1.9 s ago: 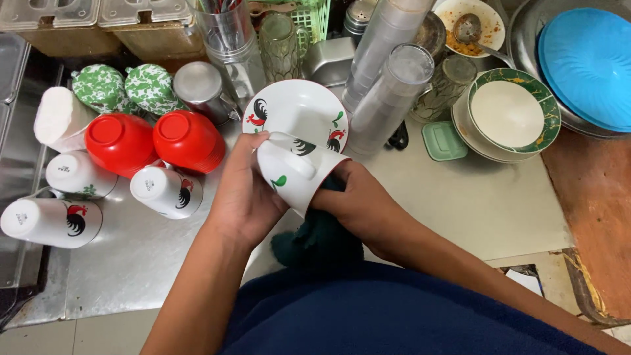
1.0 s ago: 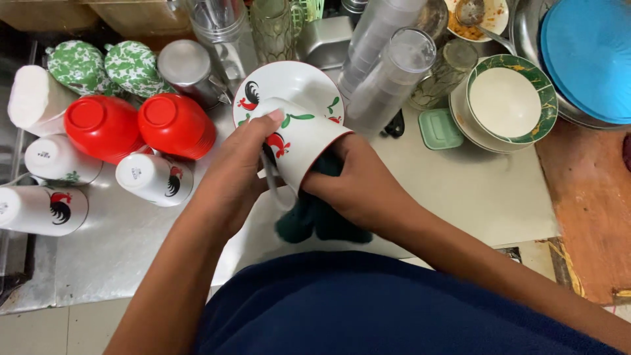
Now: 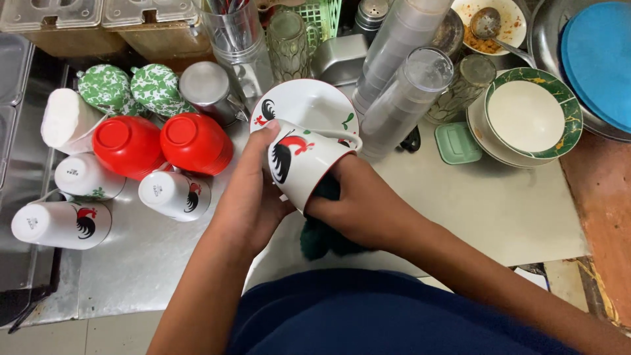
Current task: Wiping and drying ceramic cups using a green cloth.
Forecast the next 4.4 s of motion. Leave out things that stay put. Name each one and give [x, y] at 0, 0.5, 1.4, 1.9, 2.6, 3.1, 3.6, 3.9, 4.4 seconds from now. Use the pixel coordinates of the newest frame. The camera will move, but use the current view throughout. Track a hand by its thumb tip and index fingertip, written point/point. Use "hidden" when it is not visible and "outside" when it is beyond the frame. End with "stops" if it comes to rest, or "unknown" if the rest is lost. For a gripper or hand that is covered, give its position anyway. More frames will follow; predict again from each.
white rooster mug: [307, 163] [305, 170] [308, 162] [308, 169] [298, 160] [304, 154] [265, 153] [290, 154] [299, 153]
dark green cloth: [325, 232] [325, 244] [321, 237] [402, 179] [317, 200] [318, 233] [364, 185] [354, 187] [364, 185]
left hand: [271, 126]/[300, 130] [282, 136]/[299, 131] [280, 135]/[300, 124] [301, 135]/[308, 140] [279, 124]/[302, 125] [279, 134]/[297, 122] [232, 116]/[260, 121] [281, 136]/[297, 129] [281, 142]/[299, 138]
right hand: [302, 201]/[284, 163] [300, 203]/[293, 158] [314, 174]/[297, 145] [314, 216]/[303, 195] [302, 214]/[291, 189] [303, 178]/[286, 155] [374, 154]/[344, 130] [327, 142]/[311, 133] [332, 132]/[326, 140]

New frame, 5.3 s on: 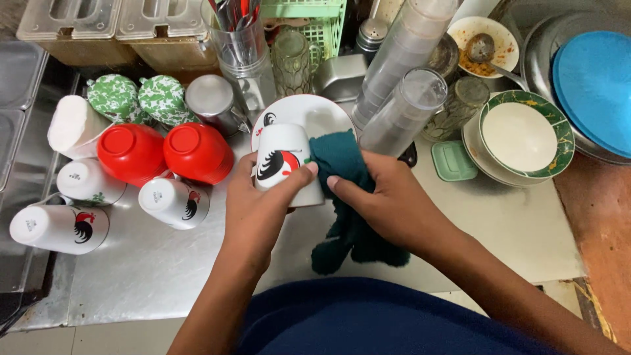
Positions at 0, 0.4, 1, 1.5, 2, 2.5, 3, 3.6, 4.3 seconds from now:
white rooster mug: [287, 165] [281, 176] [284, 189] [293, 194] [286, 189] [292, 185] [292, 184] [270, 192] [277, 180]
dark green cloth: [350, 202] [365, 226] [349, 209] [350, 207] [351, 201] [358, 203] [345, 188] [362, 217] [301, 216]
left hand: [310, 167]/[285, 155] [303, 181]/[274, 161] [308, 214]/[280, 164] [309, 223]/[287, 166] [305, 221]/[284, 165] [309, 215]/[289, 160] [311, 215]/[293, 161] [293, 205]/[263, 165] [263, 159]/[283, 154]
right hand: [332, 184]/[327, 178] [344, 180]/[330, 181] [335, 173]/[329, 192] [331, 181]/[325, 191] [331, 181]/[330, 194] [322, 174]/[315, 180] [319, 183]/[319, 182] [331, 200]/[326, 193] [306, 250]/[291, 227]

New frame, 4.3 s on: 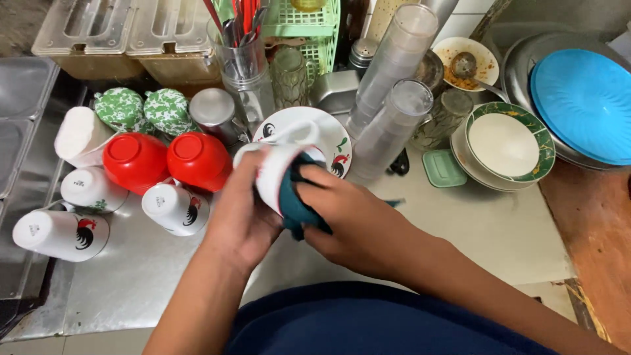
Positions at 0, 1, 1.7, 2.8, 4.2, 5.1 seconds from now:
white rooster mug: [276, 173] [301, 171] [303, 185] [313, 175] [281, 170] [295, 186]
dark green cloth: [299, 202] [302, 238] [352, 237] [357, 144] [311, 177] [350, 185]
left hand: [262, 151]/[281, 149] [264, 143]/[285, 144] [283, 173]/[281, 148] [291, 142]/[315, 137] [263, 146]/[288, 144] [285, 161]/[305, 161]
right hand: [303, 235]/[289, 212] [296, 212]/[282, 183] [325, 199]/[303, 191] [366, 157]/[345, 122] [299, 218]/[307, 175] [328, 195]/[343, 151]

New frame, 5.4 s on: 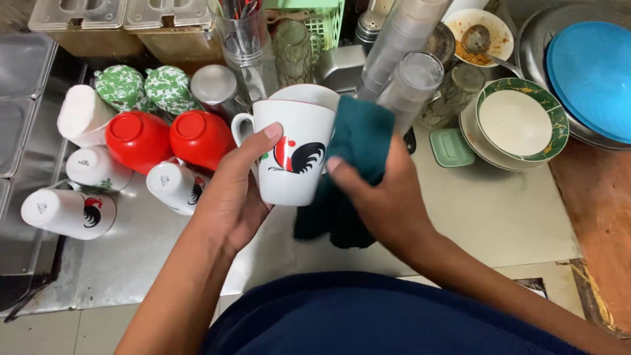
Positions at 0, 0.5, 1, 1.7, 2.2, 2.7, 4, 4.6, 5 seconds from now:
white rooster mug: [293, 151] [285, 153] [284, 150] [282, 165] [285, 173] [289, 184] [297, 179] [299, 170] [296, 167]
dark green cloth: [353, 163] [330, 171] [341, 163] [344, 156] [345, 168] [337, 155] [348, 167] [350, 166] [348, 160]
left hand: [270, 125]/[291, 122] [276, 129]/[279, 120] [278, 130]/[301, 128] [268, 126]/[297, 130] [287, 140]/[304, 147] [292, 152]/[306, 163] [280, 135]/[311, 141] [283, 125]/[308, 127] [297, 136]/[307, 132]
right hand: [333, 166]/[350, 130] [309, 201]/[317, 161] [319, 159]/[329, 116] [323, 155]/[330, 123] [323, 167]/[326, 119] [326, 185]/[328, 155] [330, 163]/[336, 123] [333, 149]/[338, 125] [328, 150]/[335, 113]

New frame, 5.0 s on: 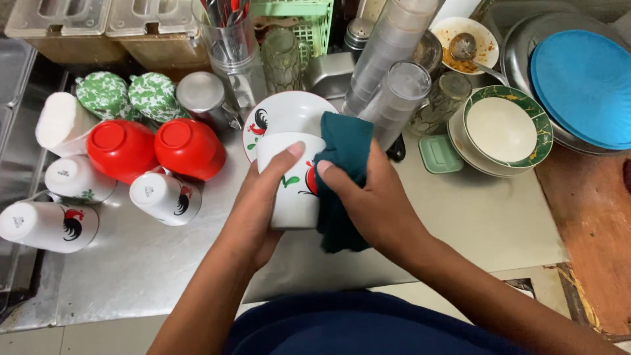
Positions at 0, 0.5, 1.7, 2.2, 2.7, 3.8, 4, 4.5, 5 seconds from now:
white rooster mug: [292, 180] [293, 191] [301, 161] [299, 146] [301, 152] [303, 150] [305, 153] [301, 153] [299, 165]
dark green cloth: [344, 176] [351, 179] [321, 227] [302, 233] [317, 192] [309, 232] [319, 196] [311, 233] [312, 242]
left hand: [294, 151]/[304, 145] [294, 190]/[303, 176] [280, 129]/[296, 132] [284, 116]/[308, 116] [273, 102]/[292, 102] [272, 116]/[293, 108] [272, 106]/[294, 105] [263, 117]/[289, 111] [270, 127]/[289, 121]
right hand: [325, 166]/[332, 127] [349, 138]/[336, 130] [309, 166]/[293, 157] [311, 153]/[290, 149] [301, 196]/[295, 176] [311, 161]/[294, 145] [302, 202]/[296, 180] [304, 176]/[290, 159] [298, 189]/[289, 167]

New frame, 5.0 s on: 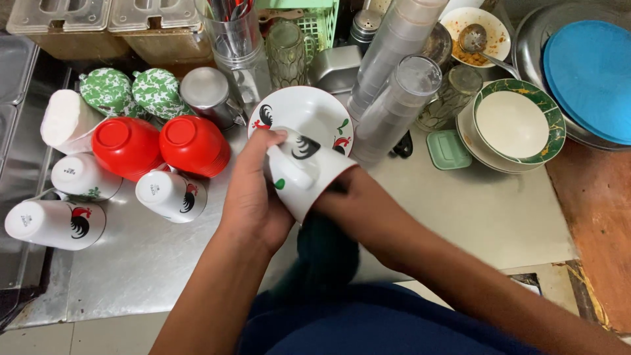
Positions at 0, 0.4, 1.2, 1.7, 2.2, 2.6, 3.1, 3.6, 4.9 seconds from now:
white rooster mug: [307, 172] [315, 165] [322, 170] [314, 172] [316, 155] [310, 166] [311, 157] [310, 149] [304, 162]
dark green cloth: [321, 251] [333, 212] [337, 246] [324, 229] [329, 210] [330, 242] [334, 197] [324, 230] [311, 245]
left hand: [276, 134]/[295, 126] [283, 138]/[304, 136] [297, 146]/[316, 144] [296, 130]/[311, 126] [266, 120]/[299, 117] [279, 126]/[302, 124] [267, 116]/[299, 123] [262, 116]/[296, 128] [270, 120]/[298, 112]
right hand: [306, 197]/[296, 174] [312, 207]/[306, 195] [336, 169]/[311, 166] [306, 210]/[295, 178] [309, 199]/[298, 177] [311, 189]/[301, 160] [318, 203]/[311, 181] [310, 177]/[299, 152] [312, 168]/[295, 144]

